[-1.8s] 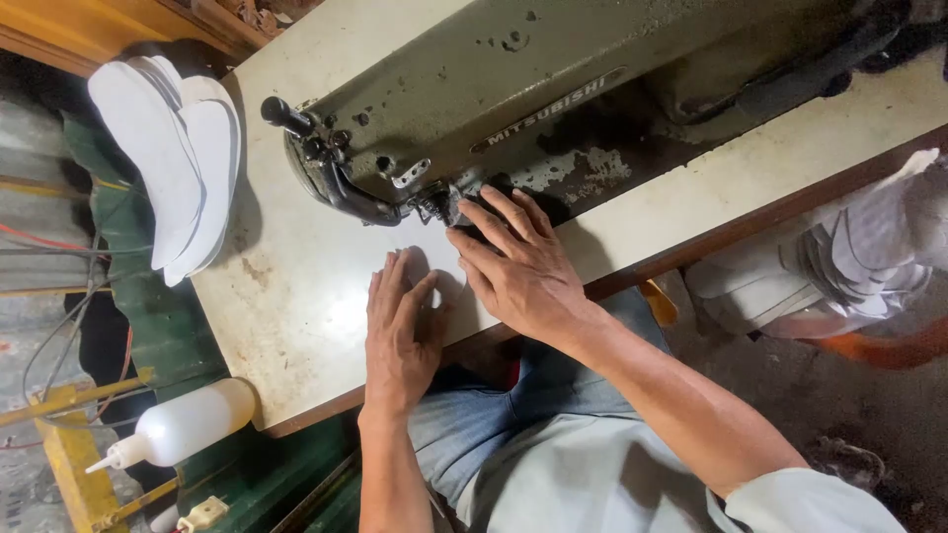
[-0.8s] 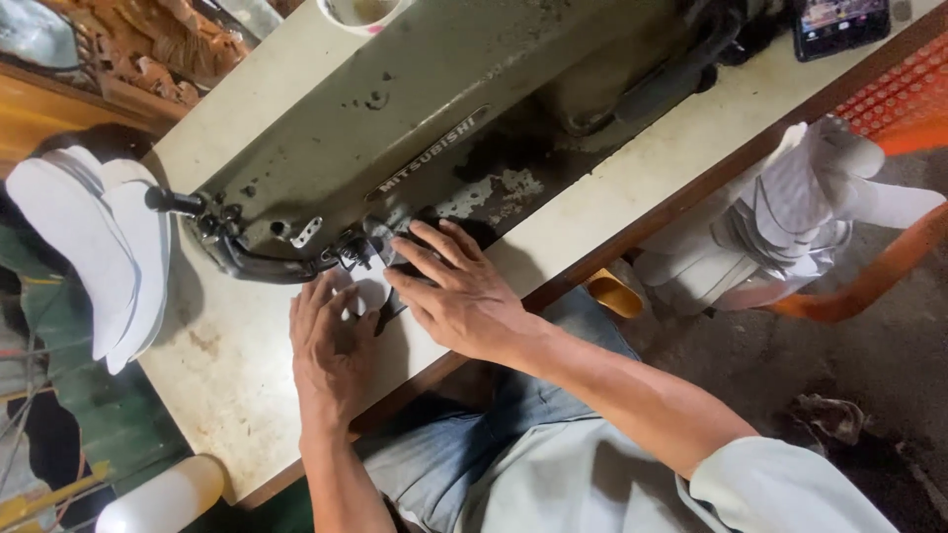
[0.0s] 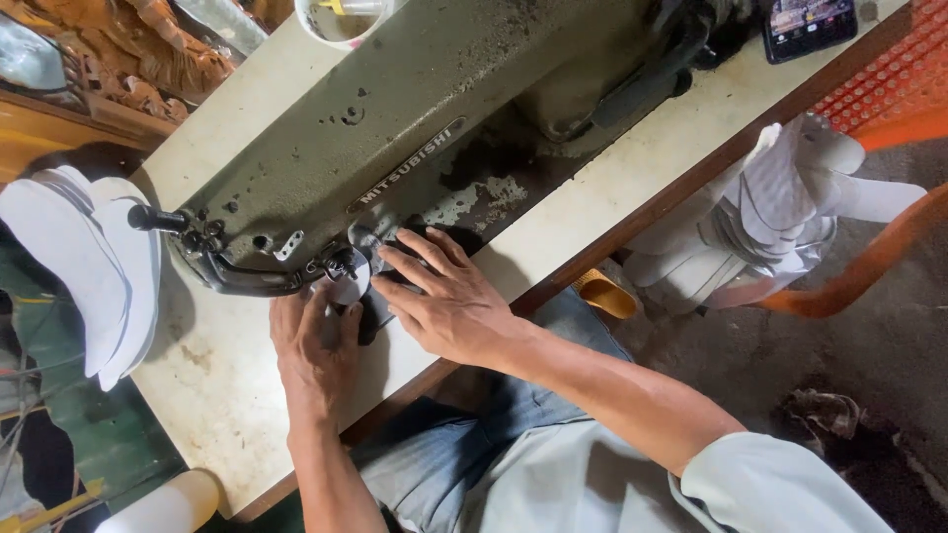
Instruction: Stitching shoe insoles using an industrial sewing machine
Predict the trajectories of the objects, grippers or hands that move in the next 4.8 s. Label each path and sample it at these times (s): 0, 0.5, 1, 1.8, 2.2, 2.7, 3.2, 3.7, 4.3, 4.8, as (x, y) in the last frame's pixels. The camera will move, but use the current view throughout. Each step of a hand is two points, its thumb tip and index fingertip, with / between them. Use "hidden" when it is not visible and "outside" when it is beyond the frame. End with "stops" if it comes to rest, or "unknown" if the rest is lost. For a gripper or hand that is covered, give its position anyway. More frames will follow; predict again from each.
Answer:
white shoe insole: (347, 281) (266, 310) (300, 343) (380, 325) (374, 306) (369, 302) (371, 292) (368, 287) (352, 285) (278, 253)
white shoe insole: (775, 184) (775, 184) (775, 184) (775, 184) (775, 184) (775, 184) (764, 179) (789, 166) (792, 218) (444, 334)
left hand: (356, 307)/(335, 291) (369, 314)/(335, 288) (391, 333)/(350, 307) (420, 388)/(389, 352) (428, 381)/(391, 349) (414, 376)/(385, 344) (400, 357)/(366, 324) (386, 343)/(353, 310) (358, 324)/(328, 292) (342, 311)/(306, 284)
right hand: (395, 307)/(376, 283) (384, 307)/(367, 288) (380, 304)/(363, 284) (465, 350)/(446, 313) (631, 286)/(665, 242) (768, 213)/(798, 182) (754, 209)/(772, 210) (793, 208)/(815, 189) (830, 200)/(837, 180) (623, 422)/(579, 361)

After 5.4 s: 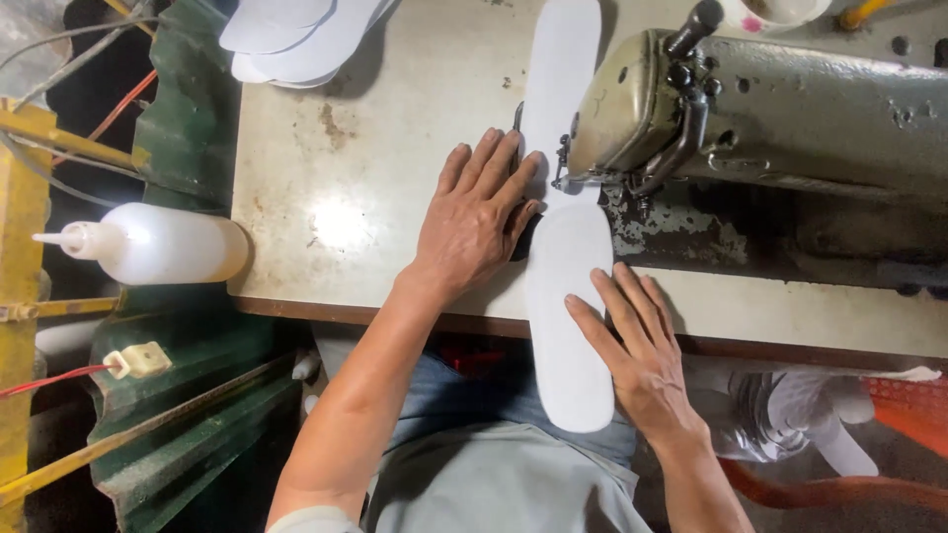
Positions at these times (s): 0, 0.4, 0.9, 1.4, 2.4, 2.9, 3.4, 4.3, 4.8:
white shoe insole: (554, 96) (552, 91) (550, 86) (494, 53) (436, 114) (435, 102) (355, 13) stops
white shoe insole: (570, 314) (558, 291) (557, 274) (627, 262) (643, 251) (650, 244) (652, 249) (643, 246) (627, 235)
left hand: (535, 199)/(536, 154) (547, 200)/(542, 146) (540, 186)/(539, 130) (540, 160)/(487, 105) (478, 207)/(442, 155) (432, 168)/(425, 154) (491, 198)/(498, 145) (561, 287)/(550, 222) (549, 264)/(545, 199)
right hand: (600, 326)/(570, 299) (574, 315)/(547, 291) (574, 297)/(546, 273) (596, 302)/(560, 258) (562, 336)/(588, 265) (565, 328)/(598, 258) (570, 313)/(592, 254) (602, 291)/(603, 252) (596, 275)/(601, 240)

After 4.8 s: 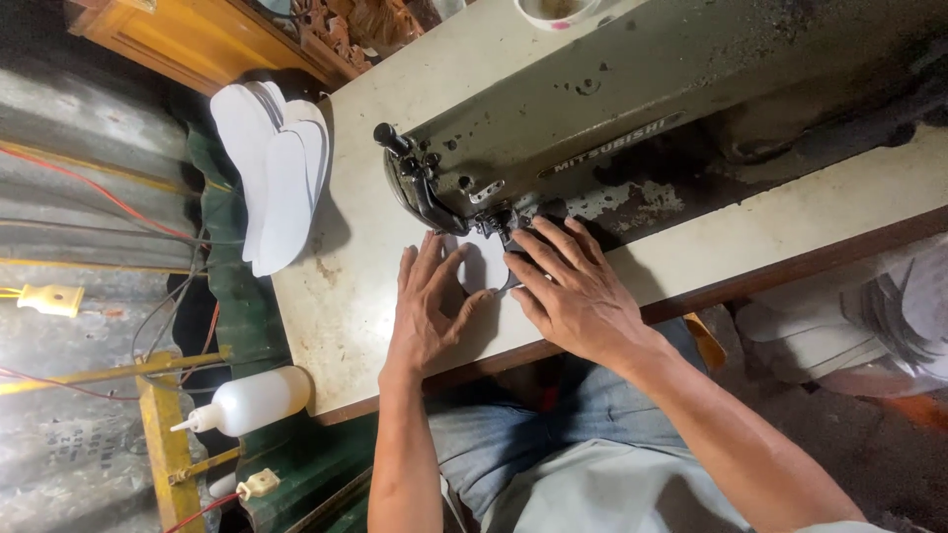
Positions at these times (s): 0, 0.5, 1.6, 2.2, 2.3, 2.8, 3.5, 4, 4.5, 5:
white shoe insole: (481, 259) (475, 252) (411, 230) (425, 294) (436, 294) (478, 284) (485, 286) (483, 276) (479, 269) (478, 261)
left hand: (491, 294)/(467, 246) (483, 279)/(460, 236) (500, 288)/(471, 245) (509, 308)/(483, 274) (509, 310)/(490, 279) (483, 338)/(479, 300) (509, 362)/(498, 336) (511, 342)/(484, 297) (504, 323)/(480, 283) (496, 304)/(476, 271)
right hand: (512, 291)/(504, 261) (504, 284)/(501, 255) (505, 282)/(499, 250) (506, 283)/(500, 251) (507, 282)/(500, 253) (516, 279)/(503, 252) (517, 273)/(502, 251) stops

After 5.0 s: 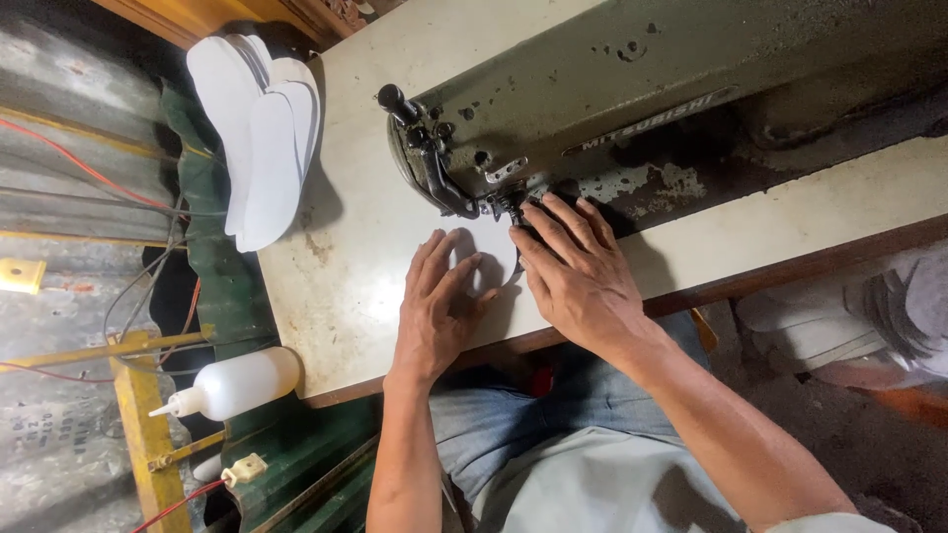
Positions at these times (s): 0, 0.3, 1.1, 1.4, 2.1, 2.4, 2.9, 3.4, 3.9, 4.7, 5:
white shoe insole: (483, 244) (480, 241) (470, 231) (419, 194) (412, 249) (442, 275) (484, 277) (492, 272) (491, 265) (499, 253) (495, 248)
left hand: (500, 291)/(480, 255) (498, 279)/(478, 247) (490, 259)/(470, 228) (495, 267)/(473, 229) (507, 282)/(470, 240) (523, 294)/(492, 249) (521, 320)/(502, 290) (533, 350)/(516, 309) (533, 341)/(516, 302) (512, 304)/(498, 269) (502, 286)/(483, 251)

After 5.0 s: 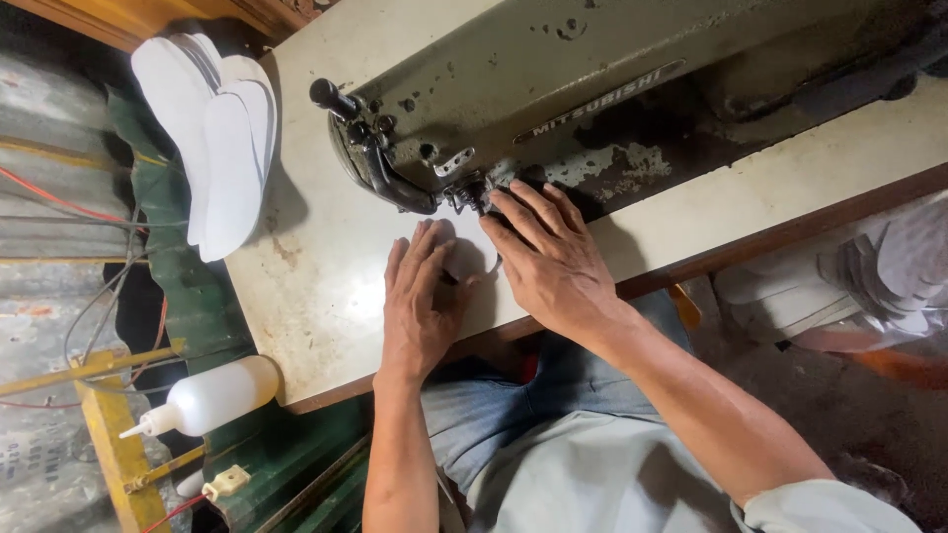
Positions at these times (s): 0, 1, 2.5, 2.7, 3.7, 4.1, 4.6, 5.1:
white shoe insole: (465, 240) (453, 221) (469, 264) (470, 263) (464, 253) (462, 244) (460, 236) (455, 232)
left hand: (475, 278)/(452, 243) (462, 246)/(442, 204) (499, 308)/(491, 272) (501, 326)/(480, 286) (490, 319)/(457, 272) (483, 302)/(449, 257) (476, 280)/(443, 236) (471, 265)/(437, 218)
right hand: (499, 250)/(481, 225) (479, 252)/(475, 217) (497, 246)/(484, 221) (498, 247)/(483, 221) (493, 243)/(481, 217) (488, 245)/(484, 215) stops

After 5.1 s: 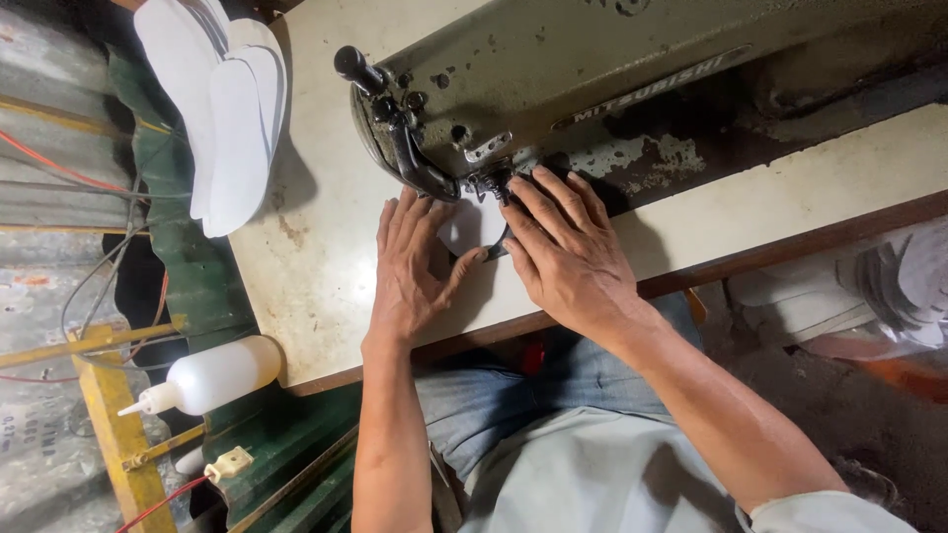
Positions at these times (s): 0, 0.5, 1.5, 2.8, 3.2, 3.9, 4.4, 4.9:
white shoe insole: (471, 219) (464, 210) (414, 238) (497, 234) (502, 235) (462, 214) (433, 187) (431, 169)
white shoe insole: hidden hidden hidden outside outside outside (947, 263) (880, 333)
left hand: (485, 255)/(452, 204) (482, 235)/(451, 189) (493, 266)/(461, 228) (534, 340)/(506, 284) (525, 329)/(501, 276) (498, 294)/(475, 257) (480, 278)/(449, 233) (474, 257)/(449, 215)
right hand: (504, 239)/(501, 207) (501, 240)/(498, 206) (503, 242)/(502, 207) (612, 342)/(600, 316) (877, 279)/(918, 246) (891, 258)/outside outside outside

